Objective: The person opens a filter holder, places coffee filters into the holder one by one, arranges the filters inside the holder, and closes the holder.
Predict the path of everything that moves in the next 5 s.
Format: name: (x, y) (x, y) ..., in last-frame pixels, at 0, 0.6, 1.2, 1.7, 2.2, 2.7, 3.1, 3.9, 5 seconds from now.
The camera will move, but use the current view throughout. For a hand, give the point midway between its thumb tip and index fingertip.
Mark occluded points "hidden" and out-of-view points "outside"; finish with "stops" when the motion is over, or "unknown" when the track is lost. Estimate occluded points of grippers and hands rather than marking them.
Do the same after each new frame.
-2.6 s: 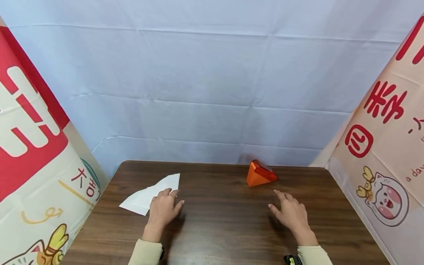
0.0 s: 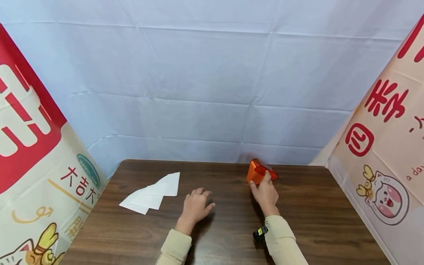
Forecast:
orange filter holder with translucent lid: (259, 172) (258, 171) (259, 171) (262, 170) (262, 169) (265, 170) (270, 170) (276, 173) (267, 184)
left hand: (217, 198) (221, 196) (225, 196) (228, 195) (230, 195) (233, 193) (233, 191) (232, 192) (224, 197)
right hand: (264, 176) (267, 173) (267, 173) (264, 175) (266, 173) (267, 176) (270, 176) (279, 180) (277, 191)

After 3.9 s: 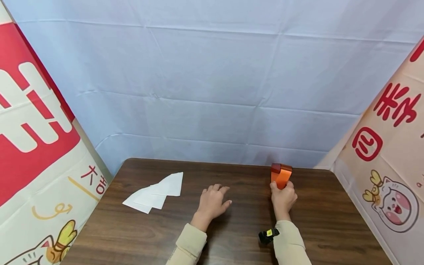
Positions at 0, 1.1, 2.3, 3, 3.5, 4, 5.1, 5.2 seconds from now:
orange filter holder with translucent lid: (281, 175) (271, 186) (249, 195) (234, 196) (230, 198) stops
left hand: (235, 193) (227, 198) (211, 202) (199, 200) (191, 202) (190, 203) (203, 198) (205, 197)
right hand: (284, 183) (281, 194) (263, 199) (249, 199) (245, 201) (245, 201) (251, 198) (251, 197)

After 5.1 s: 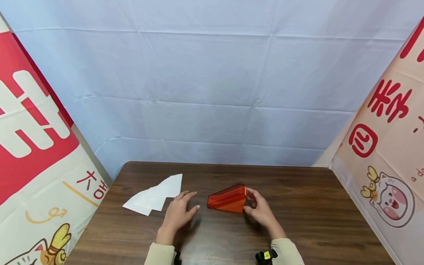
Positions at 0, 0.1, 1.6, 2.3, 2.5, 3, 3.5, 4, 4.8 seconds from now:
left hand: (202, 199) (204, 198) (237, 192) (236, 190) (236, 190) (231, 190) (227, 189) (224, 187) (214, 188)

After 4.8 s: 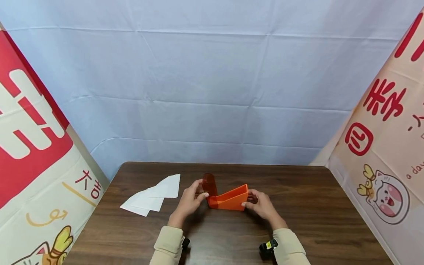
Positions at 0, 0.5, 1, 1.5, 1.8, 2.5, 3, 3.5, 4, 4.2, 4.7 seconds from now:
left hand: (212, 187) (206, 191) (202, 195) (201, 197) (201, 197) (191, 196) (183, 192) (177, 190) (173, 188) stops

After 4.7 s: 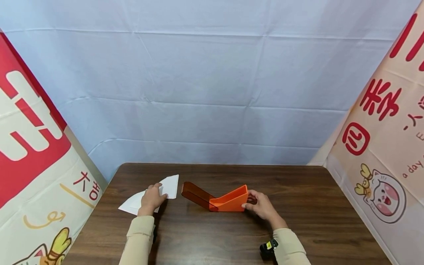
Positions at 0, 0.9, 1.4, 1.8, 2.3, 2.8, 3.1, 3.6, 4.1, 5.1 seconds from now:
white paper coffee filter: (169, 186) (167, 188) (169, 190) (170, 186) (169, 177) (172, 178) (174, 176) (174, 171) (179, 171) (191, 171)
left hand: (169, 189) (164, 190) (164, 185) (164, 181) (162, 174) (165, 175) (166, 175) (167, 175) (172, 176) (181, 176)

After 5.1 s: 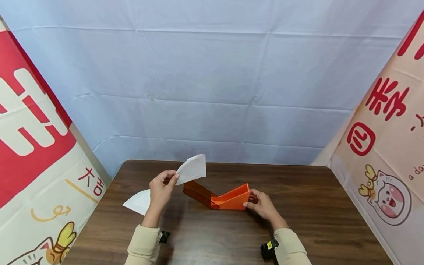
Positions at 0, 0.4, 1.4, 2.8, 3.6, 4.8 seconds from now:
white paper coffee filter: (192, 169) (199, 172) (214, 176) (227, 185) (230, 186) (233, 190)
left hand: (183, 174) (190, 176) (205, 179) (220, 185) (223, 187) (226, 192)

